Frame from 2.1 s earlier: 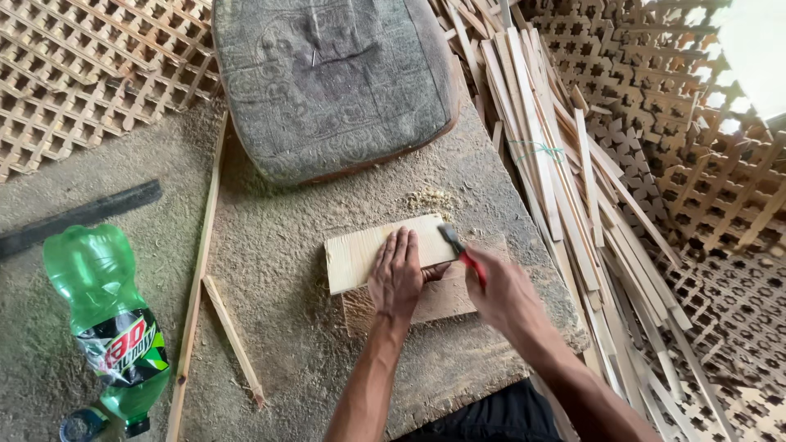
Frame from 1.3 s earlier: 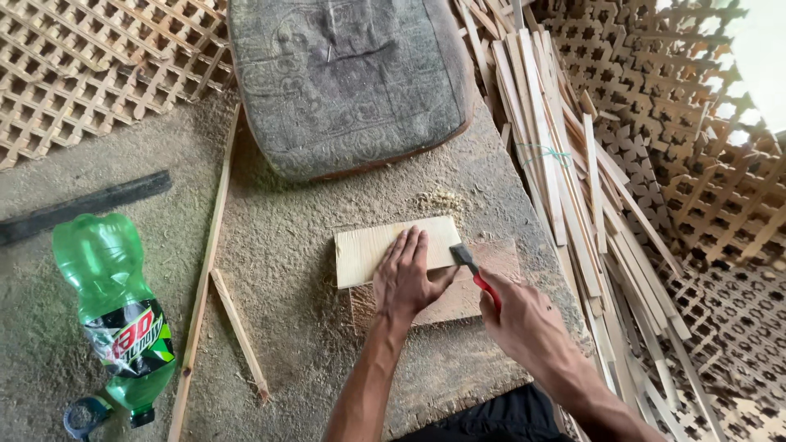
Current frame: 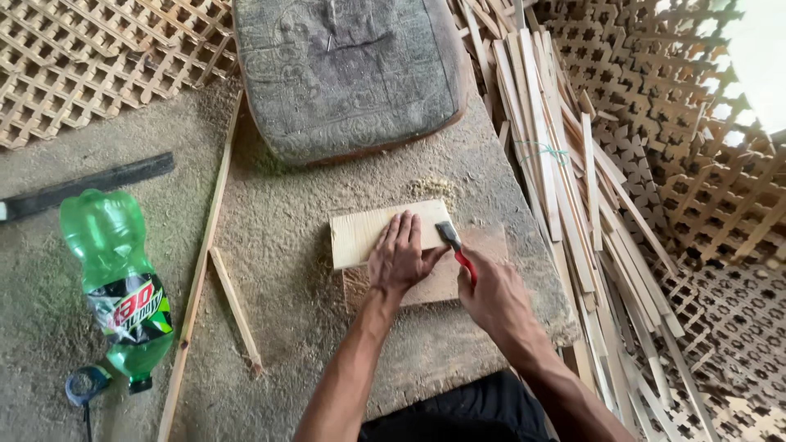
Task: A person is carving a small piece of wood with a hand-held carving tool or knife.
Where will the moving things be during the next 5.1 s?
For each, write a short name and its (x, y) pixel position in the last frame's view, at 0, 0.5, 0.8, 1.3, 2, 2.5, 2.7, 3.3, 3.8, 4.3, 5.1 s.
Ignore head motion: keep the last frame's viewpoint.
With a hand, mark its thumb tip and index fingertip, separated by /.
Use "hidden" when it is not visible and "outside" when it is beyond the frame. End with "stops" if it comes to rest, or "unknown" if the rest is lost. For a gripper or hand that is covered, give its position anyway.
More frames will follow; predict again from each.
red-handled chisel: (464, 260) (466, 258) (467, 254) (472, 254) (470, 251) (465, 236) (465, 239) (456, 224) (511, 315) (512, 288) (503, 253)
right hand: (457, 274)/(453, 255) (462, 271)/(457, 251) (463, 268)/(457, 247) (468, 271)/(461, 249) (463, 265)/(457, 242) (464, 247)/(458, 230) (465, 249)/(459, 231) (449, 235)/(446, 220) (508, 337)/(517, 306) (516, 325)/(513, 277) (511, 274)/(501, 242)

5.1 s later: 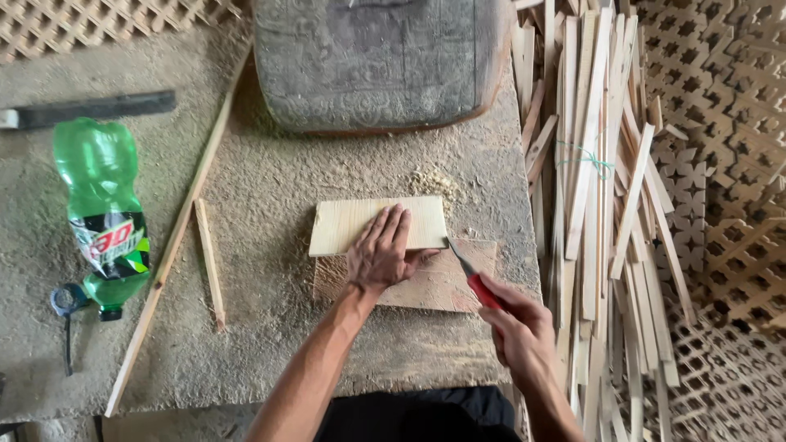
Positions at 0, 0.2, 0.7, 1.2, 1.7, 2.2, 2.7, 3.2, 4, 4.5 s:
red-handled chisel: (478, 285) (473, 270) (468, 261) (467, 270) (464, 262) (461, 252) (465, 263) (464, 252) (459, 253) (460, 239)
right hand: (479, 310)/(480, 272) (477, 298)/(475, 263) (470, 285)/(473, 250) (466, 299)/(471, 262) (464, 284)/(469, 250) (455, 276)/(455, 242) (467, 291)/(471, 253) (467, 277)/(470, 244) (456, 279)/(459, 246) (456, 262)/(455, 234)

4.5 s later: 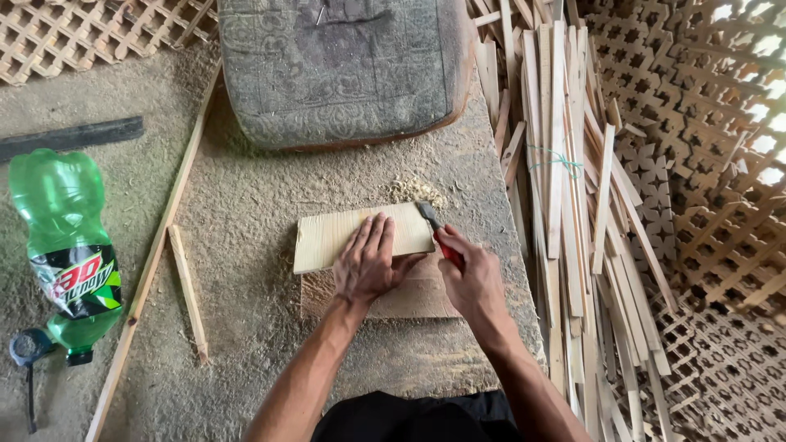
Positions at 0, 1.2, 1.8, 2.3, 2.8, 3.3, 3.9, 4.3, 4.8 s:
red-handled chisel: (443, 241) (430, 229) (472, 282) (483, 300) (484, 300) (482, 301) (461, 282) (457, 279) (445, 271)
left hand: (420, 260)/(389, 223) (417, 257)/(388, 219) (416, 265)/(388, 220) (409, 247)/(381, 189) (377, 240)/(371, 226) (383, 249)/(394, 229) (431, 269)/(400, 217) stops
right hand: (441, 265)/(438, 236) (430, 241)/(424, 227) (472, 315)/(469, 274) (479, 335)/(488, 286) (482, 333)/(489, 284) (483, 336)/(486, 285) (466, 315)/(466, 272) (459, 308)/(460, 274) (445, 294)/(445, 271)

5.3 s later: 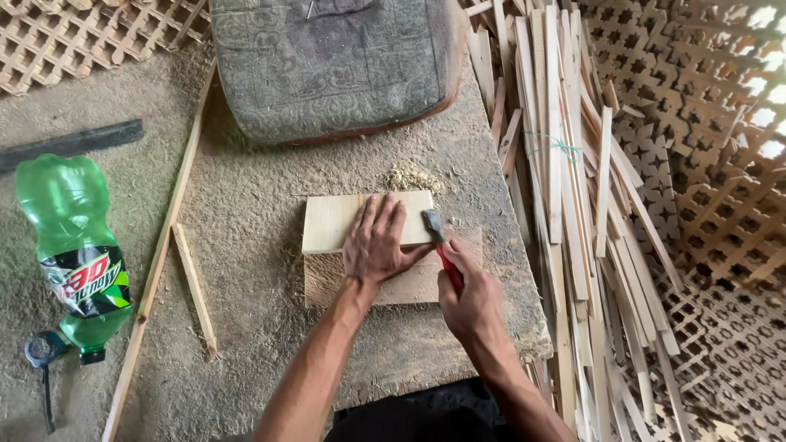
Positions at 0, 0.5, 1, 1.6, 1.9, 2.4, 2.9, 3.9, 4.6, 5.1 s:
red-handled chisel: (446, 254) (444, 232) (449, 255) (445, 252) (448, 260) (450, 249) (449, 252) (442, 231) (448, 242) (448, 235)
right hand: (445, 277)/(443, 252) (441, 250)/(440, 229) (444, 279)/(445, 252) (445, 274)/(442, 248) (445, 285)/(443, 259) (451, 271)/(448, 249) (448, 276)/(446, 251) (442, 252)/(444, 228) (445, 266)/(444, 241) (448, 257)/(444, 234)

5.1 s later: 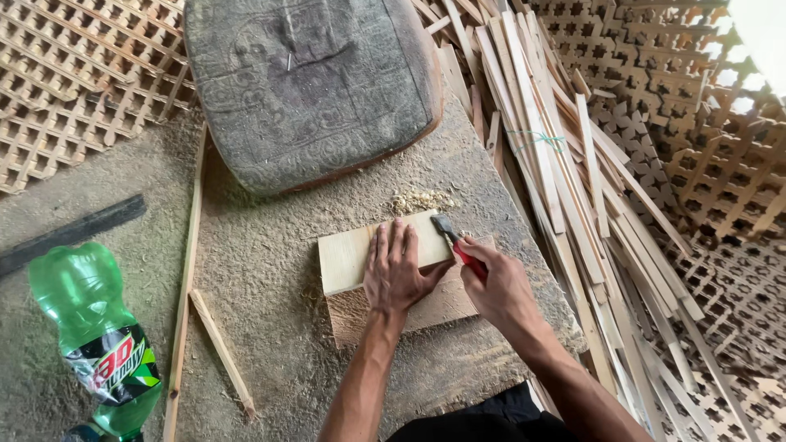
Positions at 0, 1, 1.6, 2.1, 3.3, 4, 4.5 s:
red-handled chisel: (462, 250) (481, 266) (480, 267) (473, 257) (471, 259) (467, 256) (465, 256)
right hand: (467, 271)/(457, 250) (488, 290)/(482, 265) (488, 284)/(483, 262) (480, 275)/(475, 253) (479, 277)/(475, 254) (470, 277)/(468, 252) (467, 274)/(464, 252)

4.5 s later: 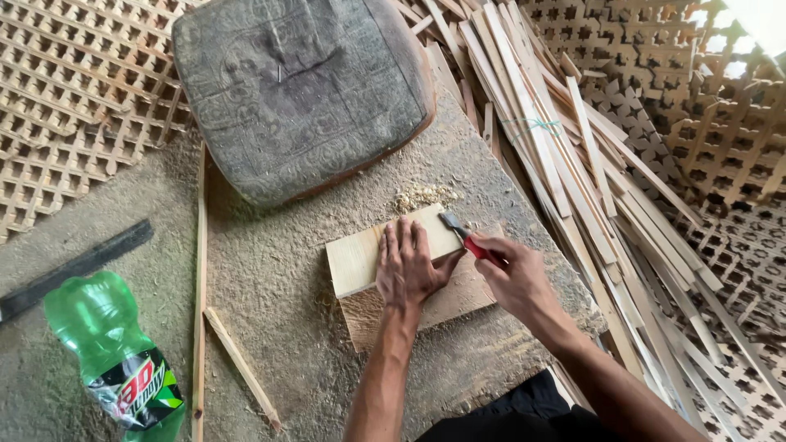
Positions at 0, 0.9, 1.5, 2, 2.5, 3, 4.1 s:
red-handled chisel: (474, 247) (477, 266) (478, 279) (475, 270) (477, 269) stops
right hand: (478, 265)/(473, 243) (488, 284)/(477, 263) (488, 301)/(481, 271) (490, 299)/(476, 277) (486, 289)/(479, 262) (487, 281)/(477, 260) (490, 284)/(480, 268)

